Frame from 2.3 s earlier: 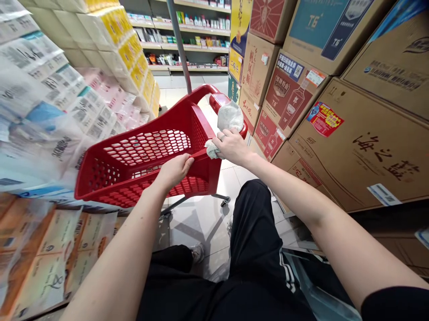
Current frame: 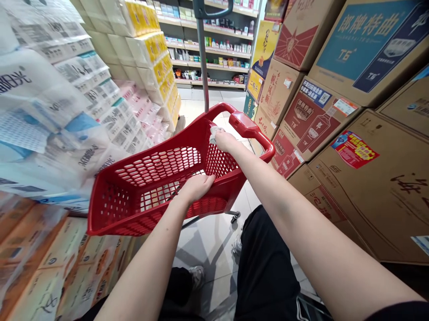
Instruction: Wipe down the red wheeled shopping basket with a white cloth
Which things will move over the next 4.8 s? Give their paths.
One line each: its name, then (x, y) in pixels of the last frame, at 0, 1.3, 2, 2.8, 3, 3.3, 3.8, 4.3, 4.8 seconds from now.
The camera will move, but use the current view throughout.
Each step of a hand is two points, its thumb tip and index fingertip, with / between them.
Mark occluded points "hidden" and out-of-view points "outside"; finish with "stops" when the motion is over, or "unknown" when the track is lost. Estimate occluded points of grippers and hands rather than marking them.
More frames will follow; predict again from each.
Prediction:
white cloth: (215, 135) (228, 174) (246, 166) (234, 162) (230, 162) (232, 160) (228, 158) (237, 155) (245, 152)
left hand: (214, 176)/(209, 189) (207, 168)/(211, 182) (208, 167)/(212, 180) (189, 185)/(183, 197) (188, 186)/(184, 197) (190, 184)/(185, 197) (193, 183)/(187, 196) stops
right hand: (220, 141)/(216, 134) (232, 188)/(235, 174) (251, 166)/(243, 159) (217, 179)/(207, 175) (202, 186)/(193, 182) (226, 169)/(229, 169) (207, 178)/(209, 179) (237, 163)/(236, 158) (247, 151)/(247, 147)

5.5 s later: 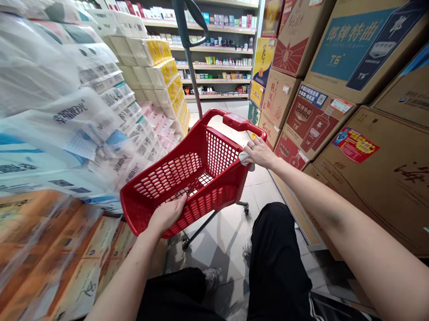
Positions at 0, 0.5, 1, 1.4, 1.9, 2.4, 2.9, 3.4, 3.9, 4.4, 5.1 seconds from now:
white cloth: (246, 160) (239, 161) (194, 195) (235, 160) (235, 165) (233, 173) (221, 179) (247, 166) (235, 175) (232, 170) (239, 160)
left hand: (184, 199)/(184, 202) (187, 198)/(185, 206) (187, 200)/(188, 205) (187, 199)/(186, 206) (185, 199)/(184, 205) (190, 197)/(187, 207) (197, 195)/(195, 202) (196, 195)/(195, 202) (195, 195)/(194, 201) (195, 197)/(192, 203) (194, 197)/(192, 205)
right hand: (243, 161)/(246, 149) (236, 164)/(239, 157) (192, 200)/(196, 194) (235, 162)/(235, 157) (236, 165)/(229, 162) (245, 166)/(244, 163) (227, 184)/(233, 186) (247, 154)/(250, 152) (236, 161)/(232, 159) (234, 154)/(237, 157) (228, 167)/(230, 158)

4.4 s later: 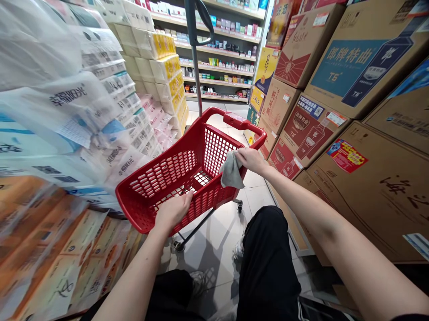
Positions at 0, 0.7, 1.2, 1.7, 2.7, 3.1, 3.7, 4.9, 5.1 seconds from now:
white cloth: (232, 170) (239, 161) (230, 167) (235, 164) (242, 155) (235, 167) (234, 176) (226, 162) (225, 163)
left hand: (192, 195)/(188, 201) (192, 194)/(188, 204) (193, 194)/(189, 201) (193, 193)/(190, 199) (197, 189)/(193, 198) (199, 189)/(195, 196) (203, 188)/(200, 195) (197, 187)/(196, 193) (189, 195)/(190, 200)
right hand: (235, 154)/(238, 158) (228, 168)/(230, 159) (221, 175)/(218, 172) (231, 170)/(229, 163) (237, 161)/(234, 156) (239, 166)/(238, 161) (237, 176)/(234, 169) (228, 165)/(223, 159) (227, 164)/(223, 160)

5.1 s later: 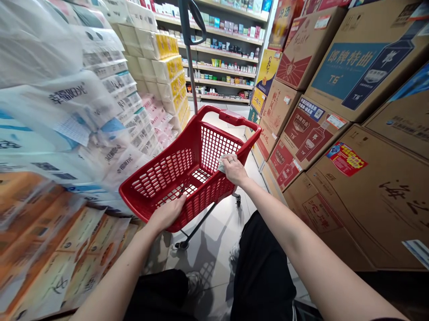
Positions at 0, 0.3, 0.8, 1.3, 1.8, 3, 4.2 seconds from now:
white cloth: (223, 164) (214, 171) (209, 179) (204, 186) (219, 178) (214, 192) (207, 200)
left hand: (185, 196)/(187, 200) (181, 200)/(178, 209) (182, 200)/(180, 211) (190, 196)/(187, 209) (189, 195)/(187, 208) stops
right hand: (224, 165)/(221, 161) (214, 176)/(210, 170) (214, 180)/(207, 176) (207, 197)/(205, 184) (225, 183)/(222, 172) (216, 190)/(215, 184) (211, 199)/(207, 196)

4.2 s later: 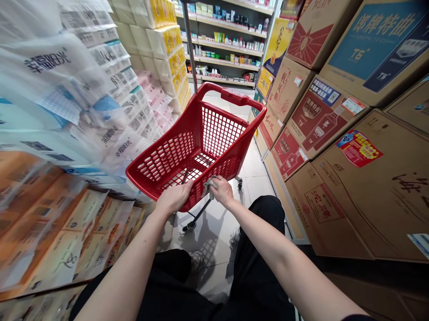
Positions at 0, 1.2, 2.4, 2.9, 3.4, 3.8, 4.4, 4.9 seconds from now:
white cloth: (208, 186) (206, 193) (201, 195) (201, 192) (216, 181) (225, 171) (220, 176) (226, 175)
right hand: (212, 186)/(208, 183) (207, 193)/(203, 190) (203, 198)/(197, 191) (204, 196)/(198, 191) (219, 182)/(214, 177) (226, 170)/(225, 162) (221, 175)/(220, 167) (230, 173)/(229, 169)

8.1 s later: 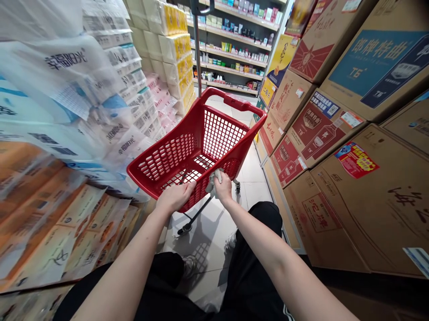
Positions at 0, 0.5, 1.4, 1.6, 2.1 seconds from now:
white cloth: (214, 182) (212, 182) (217, 183) (220, 175) (224, 177)
left hand: (195, 183)/(191, 187) (194, 183)/(192, 187) (194, 184)/(191, 187) (193, 185)/(192, 180) (218, 173)/(218, 158)
right hand: (217, 177)/(214, 176) (214, 183)/(211, 175) (222, 179)/(220, 172) (220, 178)/(218, 172) (229, 174)/(227, 169)

